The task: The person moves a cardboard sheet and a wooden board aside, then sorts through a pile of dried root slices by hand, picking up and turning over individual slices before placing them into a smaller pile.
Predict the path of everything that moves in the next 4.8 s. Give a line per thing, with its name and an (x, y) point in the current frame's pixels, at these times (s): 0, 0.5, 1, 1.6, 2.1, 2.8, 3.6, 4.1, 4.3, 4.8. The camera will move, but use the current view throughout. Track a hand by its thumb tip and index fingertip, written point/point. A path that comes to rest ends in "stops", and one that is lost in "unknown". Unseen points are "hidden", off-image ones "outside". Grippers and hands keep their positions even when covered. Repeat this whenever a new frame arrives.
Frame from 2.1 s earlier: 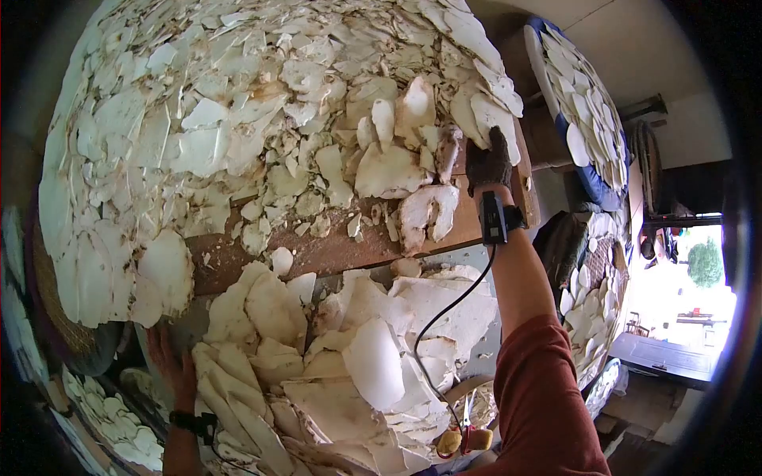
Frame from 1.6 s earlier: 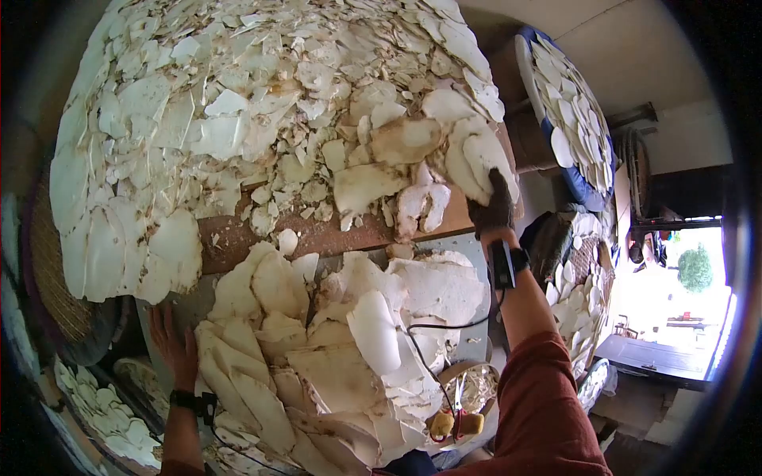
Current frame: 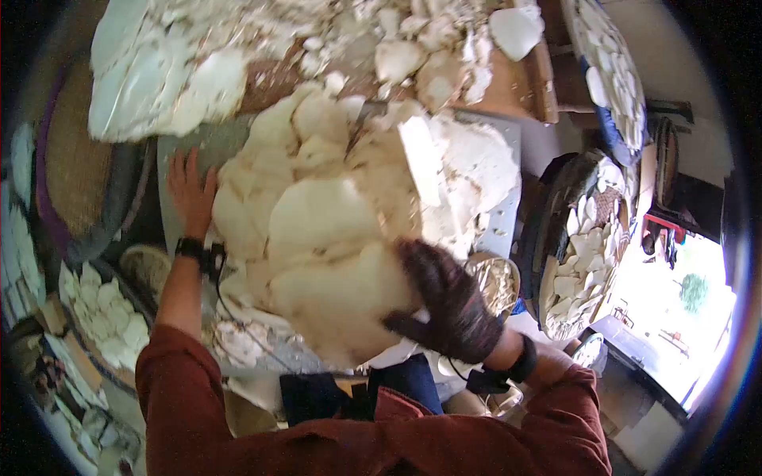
round pinkish root slice: (441, 81) (441, 81) (473, 12) (480, 15) stops
white oval root slice: (516, 31) (516, 31) (516, 31) (508, 25) (495, 23) (428, 196) stops
right hand: (396, 316)/(406, 246) (455, 109)/(437, 82) (480, 26)/(480, 1) (521, 19)/(533, 32) (520, 22)/(511, 19) (509, 82)/(487, 76) (509, 24)/(501, 27) (501, 52)/(509, 46) (497, 44)/(504, 40) (505, 37)/(506, 36)

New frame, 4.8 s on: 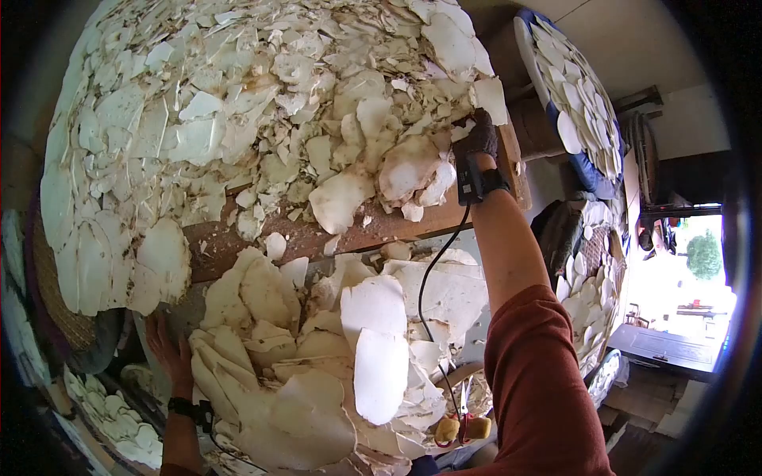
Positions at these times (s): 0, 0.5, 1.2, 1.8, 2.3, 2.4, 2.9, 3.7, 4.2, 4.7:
round pinkish root slice: (408, 168) (408, 168) (408, 168) (408, 168) (408, 168) (408, 168) (399, 187) (455, 149) stops
long ragged root slice: (470, 105) (478, 98) (465, 163) (263, 325) stops
right hand: (461, 118)/(462, 116) (496, 111)/(496, 106) (535, 194)/(526, 185) (464, 139)/(458, 140) (436, 121)/(444, 111) (452, 114)/(458, 106) (371, 242)/(362, 212) (304, 167)/(283, 156) (389, 147)/(366, 118) (344, 189)/(347, 161)

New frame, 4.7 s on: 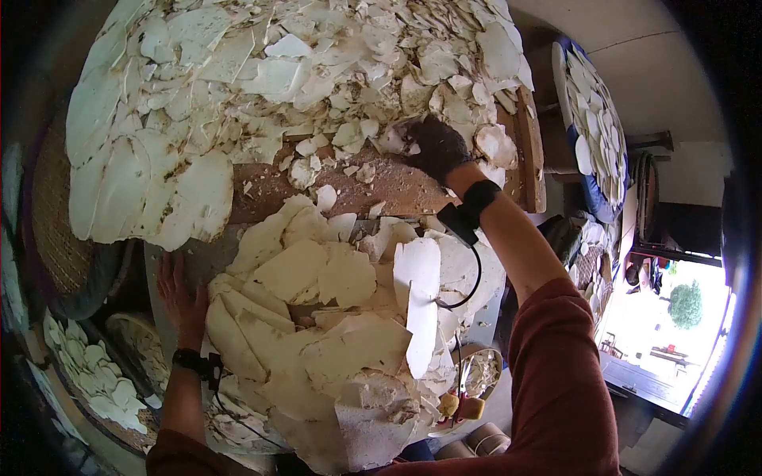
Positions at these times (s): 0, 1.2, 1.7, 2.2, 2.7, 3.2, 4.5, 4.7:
clump of pale root slices: (274, 80) (274, 80) (274, 80) (274, 80) (276, 77) (347, 172) hidden hidden
broad white root slice: hidden hidden hidden hidden hidden hidden (291, 446) (281, 473)
left hand: (198, 281)/(178, 254) (197, 281)/(179, 255) (198, 283)/(178, 253) (196, 278)/(178, 252) (197, 277)/(178, 252) (198, 279)/(177, 256) (296, 472)/(289, 455) outside
right hand: (403, 158)/(409, 134) (354, 172)/(352, 137) (289, 181)/(287, 152) (294, 104)/(300, 97) (293, 77)/(293, 83) (391, 187)/(383, 163) (454, 438)/(457, 417) (440, 455)/(445, 439)

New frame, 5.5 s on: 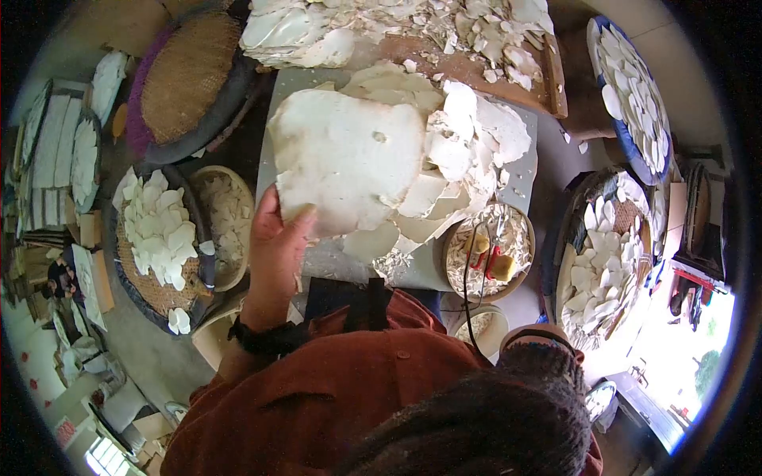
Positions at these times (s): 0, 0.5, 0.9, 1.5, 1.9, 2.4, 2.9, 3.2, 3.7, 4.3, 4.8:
broad white root slice: (345, 161) (366, 157) (433, 190) (427, 198) (378, 217) (322, 196) (371, 151) (374, 154) (287, 194) (241, 346) hidden
broken half of white root slice: hidden hidden hidden hidden (467, 220) (480, 142) hidden hidden hidden hidden hidden
left hand: (310, 209)/(301, 171) (330, 209)/(320, 167) (397, 224)/(395, 187) (415, 220)/(414, 210) (377, 240)/(383, 225) (329, 209)/(338, 201) (381, 159)/(378, 155) (380, 166)/(378, 161) (291, 213)/(301, 197) (243, 347)/(248, 346) (223, 308)/(222, 303)
right hand: (445, 424)/(406, 408) (585, 245)/(557, 220) (446, 255)/(440, 223) (439, 263)/(440, 225) (466, 244)/(459, 226) (496, 148)/(495, 144) (457, 170)/(468, 153) (436, 150)/(455, 124) (443, 139)/(455, 125) (446, 166)/(447, 153) (448, 182)/(447, 173)

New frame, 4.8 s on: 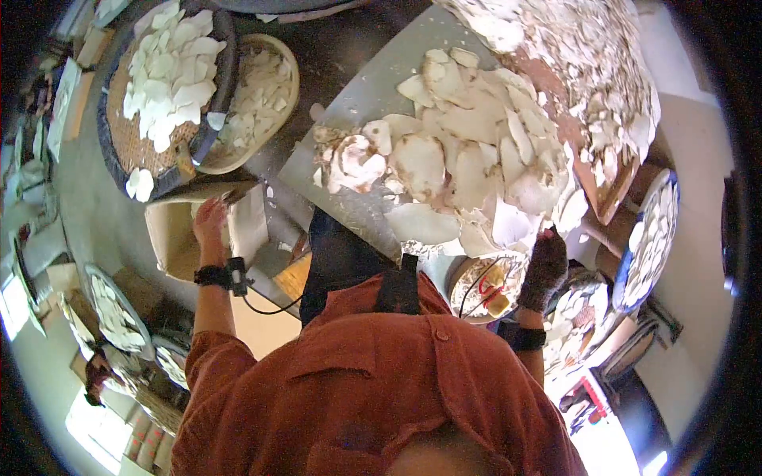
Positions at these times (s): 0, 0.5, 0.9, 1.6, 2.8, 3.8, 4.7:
round brown-edged root slice: (419, 164) (420, 165) (408, 174) (397, 190) (397, 176) stops
irregular thin root slice: hidden hidden hidden hidden (537, 187) (570, 198) (548, 185)
left hand: (218, 207)/(217, 199) (419, 163)/(423, 129) (404, 161)/(397, 155) (381, 181)/(378, 165) (346, 166)/(364, 159) (536, 211)/(533, 219) (516, 227)/(519, 225)
right hand: (543, 240)/(546, 232) (526, 278)/(531, 273) (521, 284)/(527, 277) (515, 272)/(518, 264) (536, 271)/(538, 266) (574, 229)/(588, 220) (564, 251)/(567, 243)

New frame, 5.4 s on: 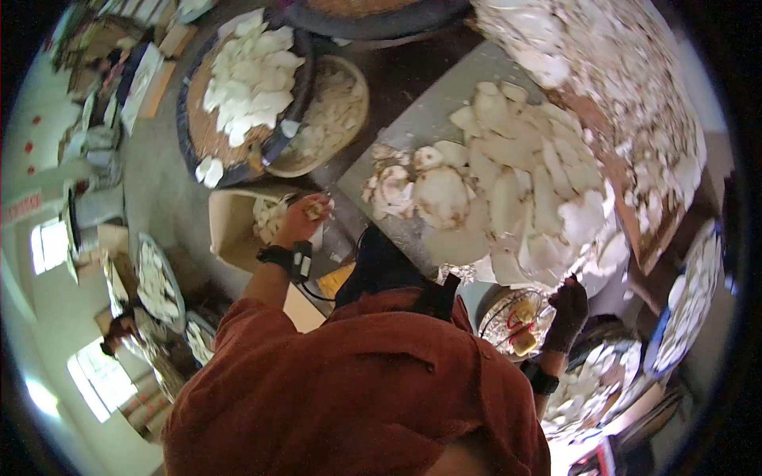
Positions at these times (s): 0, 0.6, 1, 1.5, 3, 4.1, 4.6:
stack of wide white root slices: (512, 26) (512, 26) (512, 26) (515, 20) (554, 155) (555, 252) (550, 262)
left hand: (309, 198)/(319, 195) (175, 218)/(170, 214) (380, 86)/(389, 70) outside (551, 153)/(541, 134) (543, 260)/(559, 193) (550, 231)/(551, 225)
right hand: (566, 287)/(567, 279) (559, 279)/(560, 274) (561, 288)/(558, 289) (558, 309)/(555, 311) (573, 299)/(577, 289) (552, 305)/(567, 295) (548, 306)/(572, 300)

